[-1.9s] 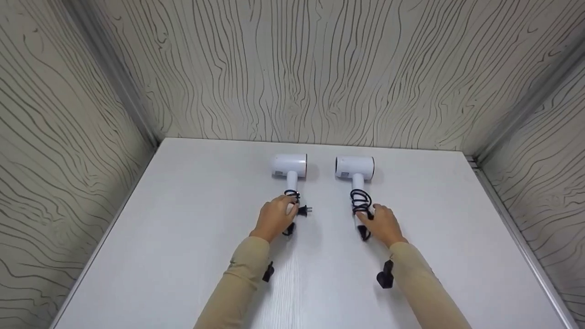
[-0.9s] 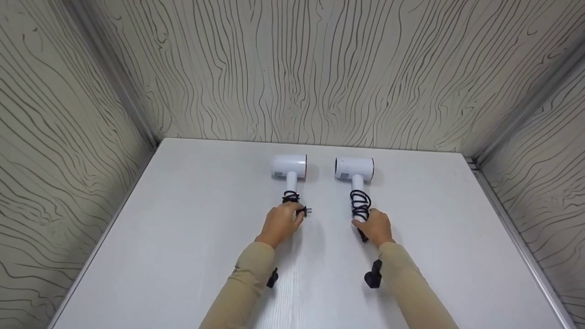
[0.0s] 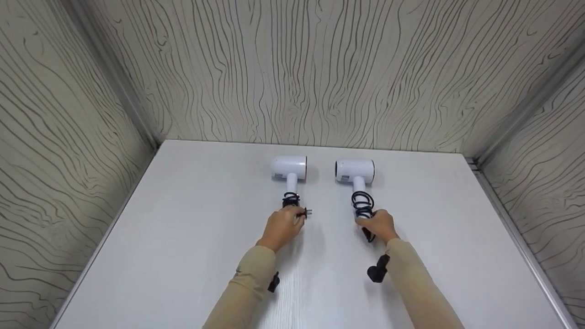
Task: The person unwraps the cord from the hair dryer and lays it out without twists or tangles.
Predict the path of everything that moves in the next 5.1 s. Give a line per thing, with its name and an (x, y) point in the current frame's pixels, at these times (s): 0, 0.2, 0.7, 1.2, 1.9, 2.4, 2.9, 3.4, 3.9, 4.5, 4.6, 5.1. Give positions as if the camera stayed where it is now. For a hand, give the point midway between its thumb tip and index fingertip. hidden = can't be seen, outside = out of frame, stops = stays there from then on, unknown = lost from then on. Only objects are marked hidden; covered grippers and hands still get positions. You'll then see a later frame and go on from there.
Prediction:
white hair dryer with black cord: (358, 185) (360, 186) (358, 185) (359, 185) (362, 184) (365, 179) (362, 183) (358, 186) (354, 188) (347, 191) (346, 191) (342, 195)
left hand: (311, 222) (313, 224) (313, 225) (313, 225) (315, 226) (316, 225) (315, 222) (314, 217) (314, 213) (313, 209) (312, 207) (309, 201)
right hand: (371, 228) (372, 228) (366, 225) (371, 221) (374, 220) (378, 218) (382, 223) (383, 229) (382, 231) (382, 234) stops

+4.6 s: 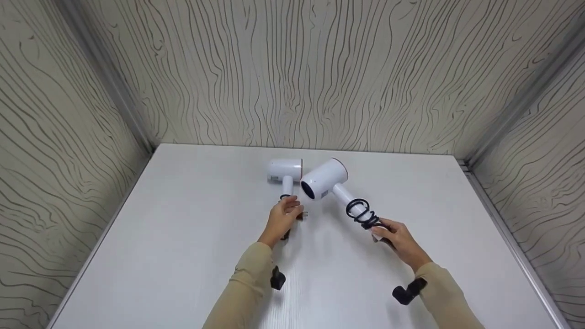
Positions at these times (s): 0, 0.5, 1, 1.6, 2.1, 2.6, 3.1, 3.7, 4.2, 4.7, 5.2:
white hair dryer with black cord: (341, 193) (337, 197) (333, 199) (331, 202) (328, 204) (328, 206) (328, 208) (329, 208) (327, 205) (321, 197) (317, 194)
left hand: (308, 209) (305, 203) (302, 201) (304, 203) (303, 206) (302, 209) (303, 210) (301, 210) (301, 210) (297, 208) (292, 208)

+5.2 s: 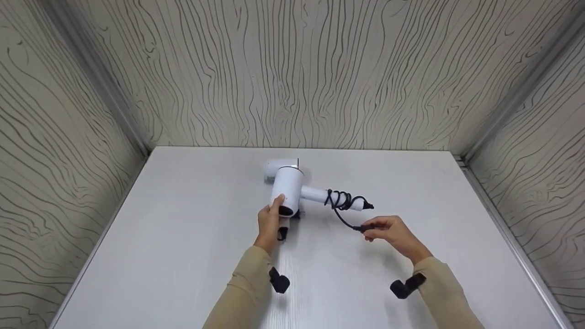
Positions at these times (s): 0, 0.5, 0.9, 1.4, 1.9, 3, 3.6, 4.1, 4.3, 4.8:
left hand: (289, 208) (288, 208) (288, 208) (288, 211) (287, 211) (283, 205) (278, 203) stops
right hand: (369, 238) (372, 227) (380, 209) (388, 200) (391, 204) (392, 225) (404, 238) (414, 243) (416, 243) (421, 241)

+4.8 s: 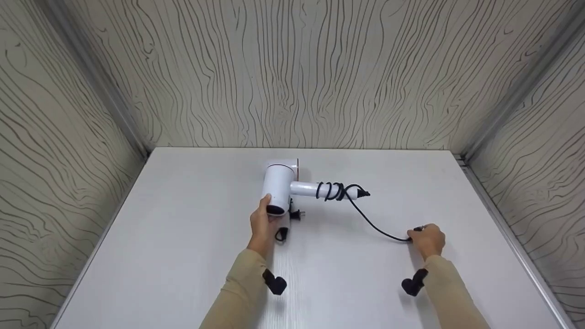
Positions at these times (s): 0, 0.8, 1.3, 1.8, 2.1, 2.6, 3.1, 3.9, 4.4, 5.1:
right hand: (421, 240) (419, 235) (421, 234) (408, 229) (401, 225) (385, 219) (377, 218) (370, 221) (375, 218) (384, 211)

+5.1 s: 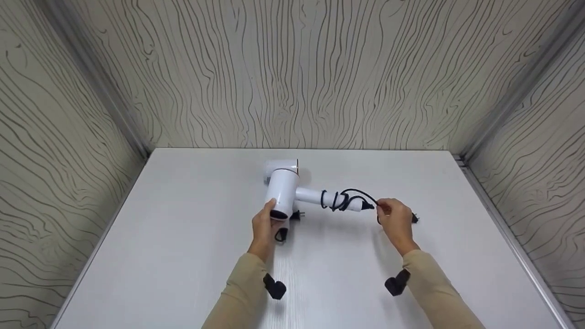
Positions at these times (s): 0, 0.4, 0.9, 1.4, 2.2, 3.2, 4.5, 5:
right hand: (385, 213) (388, 211) (390, 220) (387, 229) (390, 240) (390, 240) (372, 229) (364, 226)

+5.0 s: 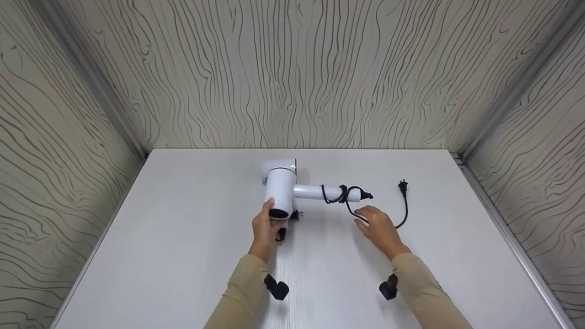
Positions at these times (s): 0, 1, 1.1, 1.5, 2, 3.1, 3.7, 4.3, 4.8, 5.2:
right hand: (362, 225) (367, 225) (368, 225) (373, 220) (377, 216) (382, 213) (385, 221) (387, 227) (390, 231) (391, 234)

